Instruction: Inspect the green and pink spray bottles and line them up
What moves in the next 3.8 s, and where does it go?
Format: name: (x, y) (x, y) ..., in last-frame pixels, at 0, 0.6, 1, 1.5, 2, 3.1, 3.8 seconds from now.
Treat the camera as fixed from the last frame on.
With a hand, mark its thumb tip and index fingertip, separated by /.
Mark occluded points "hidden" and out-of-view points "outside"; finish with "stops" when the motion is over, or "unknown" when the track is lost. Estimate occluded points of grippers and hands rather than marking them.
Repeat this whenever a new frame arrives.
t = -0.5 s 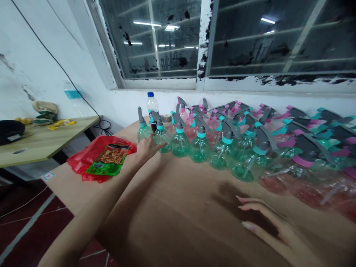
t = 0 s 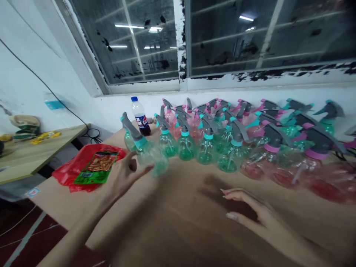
green spray bottle with grey trigger head: (148, 152) (225, 214) (230, 213) (234, 213) (278, 225) (339, 222) (349, 226)
left hand: (154, 166)/(145, 156) (150, 155)/(142, 147) (143, 140)/(127, 134) (143, 139)/(125, 132) (271, 266)/(257, 202) (249, 212)/(257, 201) (246, 208)/(255, 199)
right hand: (230, 214)/(224, 198) (219, 236)/(213, 197) (225, 231)/(220, 192) (231, 233)/(223, 195) (285, 251)/(264, 200) (316, 201)/(297, 185) (319, 202)/(311, 194)

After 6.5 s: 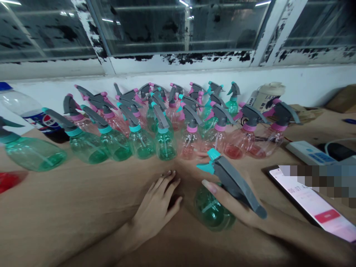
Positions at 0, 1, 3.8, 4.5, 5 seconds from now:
green spray bottle with grey trigger head: (218, 197) (220, 199) (44, 166) (47, 159) (49, 154)
left hand: (178, 197)/(181, 180) (178, 198)/(181, 181) (46, 175)/(34, 167) unknown
right hand: (206, 183)/(202, 171) (206, 181)/(206, 181) (182, 212)/(179, 195) (181, 211)/(179, 198) (182, 213)/(180, 200)

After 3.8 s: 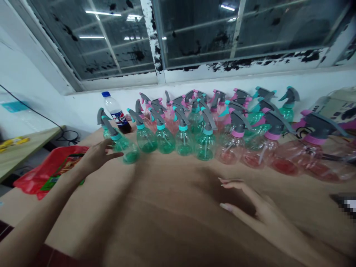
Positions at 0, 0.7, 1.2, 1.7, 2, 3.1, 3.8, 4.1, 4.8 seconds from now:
green spray bottle with grey trigger head: (122, 145) (124, 140) (125, 137) (123, 135) stops
green spray bottle with grey trigger head: (145, 135) (145, 135) (145, 135) (145, 136) (140, 146) (269, 221) (267, 191) (266, 191) (272, 192)
right hand: (226, 204)/(222, 189) (225, 203)/(222, 192) (226, 205)/(222, 193) (225, 208)/(221, 197) (222, 214)/(218, 202) (260, 198)/(258, 179) (261, 175)/(259, 167) (259, 174)/(252, 167) (261, 175)/(255, 167)

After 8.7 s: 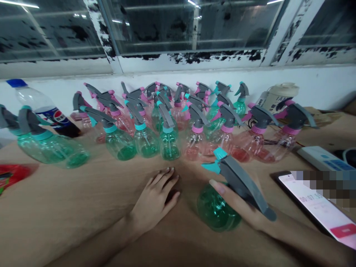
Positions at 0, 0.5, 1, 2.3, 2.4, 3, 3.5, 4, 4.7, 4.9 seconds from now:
green spray bottle with grey trigger head: hidden hidden hidden (84, 164) (84, 159) (90, 148) (88, 145) stops
green spray bottle with grey trigger head: (118, 139) (118, 139) (118, 139) (118, 139) (118, 139) (118, 139) (118, 139) (117, 149) (181, 211) (204, 215)
left hand: (177, 193)/(179, 178) (178, 194)/(182, 181) (192, 224)/(191, 195) (87, 167)/(79, 159) (88, 161)/(80, 156) (93, 148)/(86, 145) (113, 147)/(100, 143) (122, 149)/(105, 145) (193, 237)/(175, 209) (225, 258)/(197, 198)

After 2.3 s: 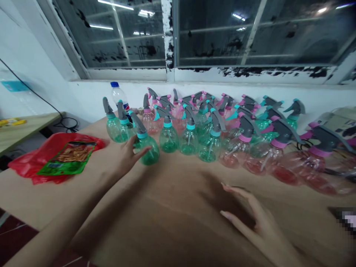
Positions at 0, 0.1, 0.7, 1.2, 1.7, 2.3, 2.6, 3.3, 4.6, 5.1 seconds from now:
green spray bottle with grey trigger head: (146, 144) (145, 140) (148, 133) (147, 130) stops
green spray bottle with grey trigger head: (169, 134) (169, 134) (169, 134) (169, 134) (168, 138) (231, 199) (256, 208) (261, 192) hidden (270, 193)
left hand: (150, 147)/(143, 140) (149, 142)/(143, 137) (151, 134)/(146, 131) (169, 136)/(157, 131) (174, 139)/(160, 134) (244, 223)/(221, 198) (282, 249)/(243, 195) (215, 199)/(219, 182) stops
right hand: (228, 212)/(227, 189) (230, 215)/(228, 193) (229, 219)/(225, 206) (235, 222)/(231, 210) (245, 226)/(240, 220) (224, 203)/(233, 161) (247, 192)/(253, 176) (257, 175)/(255, 172) unknown

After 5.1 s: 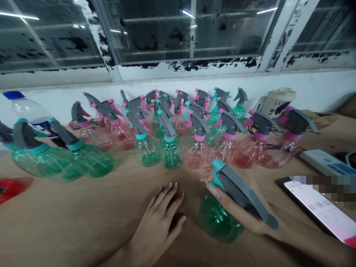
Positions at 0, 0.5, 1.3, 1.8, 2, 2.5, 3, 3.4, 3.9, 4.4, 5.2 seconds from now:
green spray bottle with grey trigger head: (224, 208) (223, 210) (223, 212) (223, 210) (224, 209) (225, 211) (225, 212) (224, 212) (225, 214) (229, 224) (152, 230)
left hand: (182, 217)/(184, 196) (183, 217)/(185, 196) (182, 217)/(184, 196) (182, 217)/(184, 196) (182, 216)/(184, 196) (182, 216)/(184, 196) (182, 216)/(184, 196) (182, 216)/(185, 196) (182, 216)/(185, 196) (183, 218)/(185, 196) (161, 251)/(160, 215)
right hand: (214, 189)/(209, 186) (214, 193)/(204, 180) (214, 190)/(212, 190) unknown

